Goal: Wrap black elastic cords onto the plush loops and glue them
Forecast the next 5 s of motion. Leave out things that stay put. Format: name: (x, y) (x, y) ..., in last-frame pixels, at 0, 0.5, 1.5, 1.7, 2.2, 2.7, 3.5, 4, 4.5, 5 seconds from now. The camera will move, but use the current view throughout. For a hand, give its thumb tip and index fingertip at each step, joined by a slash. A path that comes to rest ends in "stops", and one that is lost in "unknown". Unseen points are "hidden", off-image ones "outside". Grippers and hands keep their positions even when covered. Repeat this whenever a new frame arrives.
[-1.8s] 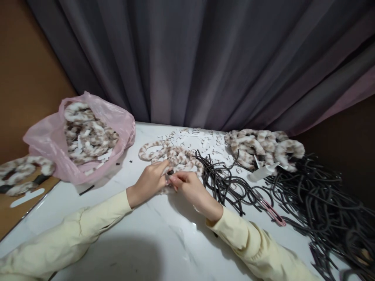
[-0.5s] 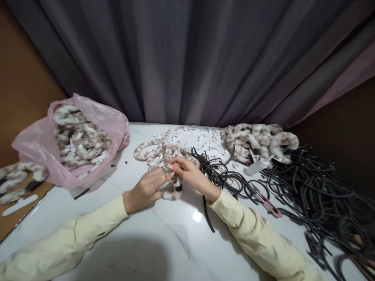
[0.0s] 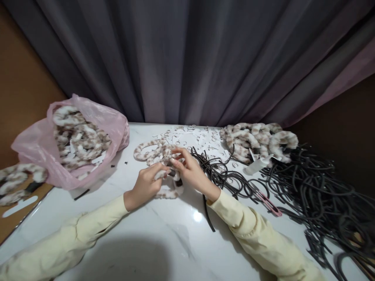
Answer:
brown-and-white plush loop with black cord wraps: (169, 183) (161, 171) (165, 169) (165, 170) (166, 176) (169, 177) (168, 169) (170, 172) (168, 175) (167, 176)
left hand: (161, 174)/(168, 174) (161, 158)/(156, 165) (163, 166)/(162, 167) (161, 170)/(165, 168) (161, 170)/(167, 169) (165, 172)/(170, 167) (168, 165)/(169, 166) (164, 168)/(170, 165) (168, 167)/(170, 173) (172, 165)/(164, 183)
right hand: (173, 160)/(171, 153) (167, 174)/(159, 172) (167, 169)/(169, 182) (168, 169)/(168, 181) (174, 167)/(172, 171) (174, 165)/(174, 171) (176, 168)/(168, 163) (172, 170)/(173, 164) (174, 166)/(170, 166) (176, 165)/(171, 165)

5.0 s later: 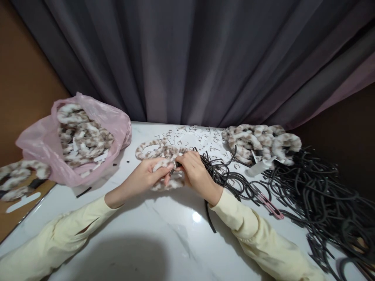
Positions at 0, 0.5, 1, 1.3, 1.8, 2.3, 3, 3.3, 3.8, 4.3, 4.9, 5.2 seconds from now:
brown-and-white plush loop with black cord wraps: (169, 176) (166, 178) (166, 178) (168, 178) (176, 174) (195, 195) (195, 202) (195, 208) (197, 205) (197, 203) (197, 200) (197, 204)
left hand: (175, 165)/(166, 182) (172, 161)/(158, 176) (171, 163)/(155, 175) (170, 165)/(158, 177) (173, 176)/(177, 178) (187, 203)/(200, 198) (187, 205)/(201, 197) (190, 209)/(201, 210) (190, 209)/(202, 203) (189, 210)/(202, 206) (188, 208)/(203, 203) (189, 212)/(204, 209)
right hand: (179, 165)/(174, 165) (166, 179)/(171, 170) (173, 176)/(173, 176) (177, 176)/(175, 175) (179, 184)/(178, 168) (199, 205)/(200, 202) (202, 205)/(199, 195) (203, 207)/(200, 203) (202, 206)/(199, 203) (209, 210)/(204, 210) (206, 205)/(202, 203) (205, 212)/(201, 206)

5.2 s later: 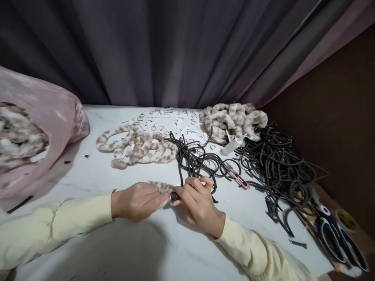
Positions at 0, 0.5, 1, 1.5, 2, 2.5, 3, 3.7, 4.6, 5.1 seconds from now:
left hand: (160, 202)/(175, 197) (160, 198)/(174, 189) (163, 200)/(173, 194) (162, 198)/(171, 193) (153, 205)/(171, 197) (153, 204)/(170, 197) (158, 198)/(173, 190) (170, 178)/(152, 186) (175, 185)/(158, 191) (172, 185)/(163, 193)
right hand: (179, 198)/(174, 192) (173, 195)/(174, 187) (179, 197)/(174, 187) (179, 192)/(171, 182) (176, 197)/(181, 198) (185, 196)/(178, 193) (187, 195)/(187, 202) (182, 189)/(180, 191) (177, 199)/(177, 200) (180, 199)/(176, 201)

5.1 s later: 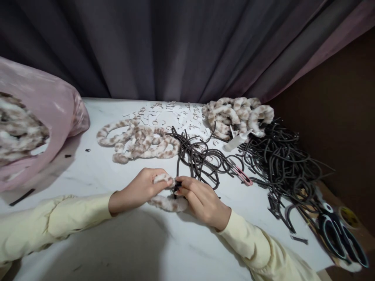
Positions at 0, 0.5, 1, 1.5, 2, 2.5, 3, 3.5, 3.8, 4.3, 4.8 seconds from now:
left hand: (175, 180)/(165, 188) (172, 184)/(169, 191) (175, 176)/(159, 183) (174, 176)/(157, 184) (174, 181)/(158, 186) (174, 179)/(157, 185) (175, 185)/(168, 191) (173, 181)/(168, 186) (174, 182)/(169, 188) (167, 195)/(173, 194) (173, 183)/(169, 190)
right hand: (183, 195)/(179, 196) (175, 192)/(175, 182) (181, 188)/(175, 179) (181, 188)/(175, 177) (178, 188)/(174, 182) (183, 187)/(174, 179) (182, 189)/(175, 185) (178, 187)/(177, 177) (176, 188)/(174, 177) (183, 189)/(178, 190) (180, 183)/(177, 182)

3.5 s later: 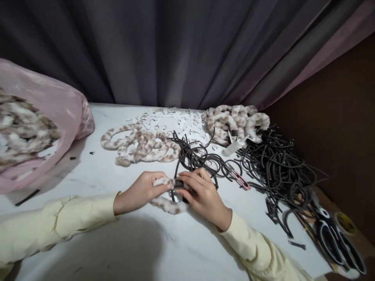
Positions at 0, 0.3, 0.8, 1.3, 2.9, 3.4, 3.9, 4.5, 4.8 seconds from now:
left hand: (174, 184)/(169, 189) (174, 185)/(169, 191) (168, 197)/(173, 196) (174, 186)/(169, 193) (176, 185)/(171, 193) (173, 186)/(174, 189) (170, 192)/(177, 185) (169, 190)/(175, 185) (171, 184)/(170, 189)
right hand: (178, 189)/(177, 180) (176, 190)/(174, 180) (183, 192)/(178, 193) (180, 186)/(178, 185) (179, 188)/(175, 185) (176, 189)/(179, 184) (182, 188)/(178, 186) (178, 188)/(172, 181) (178, 187)/(172, 179)

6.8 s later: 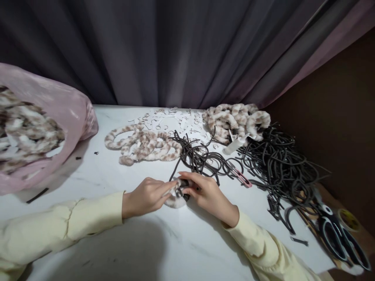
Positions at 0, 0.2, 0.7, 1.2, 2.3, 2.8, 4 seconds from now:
brown-and-white plush loop with black cord wraps: (177, 194) (177, 191) (176, 192) (172, 195) (170, 201) (171, 201) (163, 195)
left hand: (171, 191)/(181, 183) (174, 187)/(180, 177) (175, 186)/(174, 181) (168, 186)/(165, 185) (161, 189)/(171, 186) (161, 190)/(175, 182) (162, 173)/(164, 176)
right hand: (183, 187)/(177, 174) (186, 184)/(180, 171) (188, 189)/(185, 159) (184, 187)/(178, 174) (183, 201)/(178, 177) (182, 199)/(171, 185) (179, 210)/(167, 202)

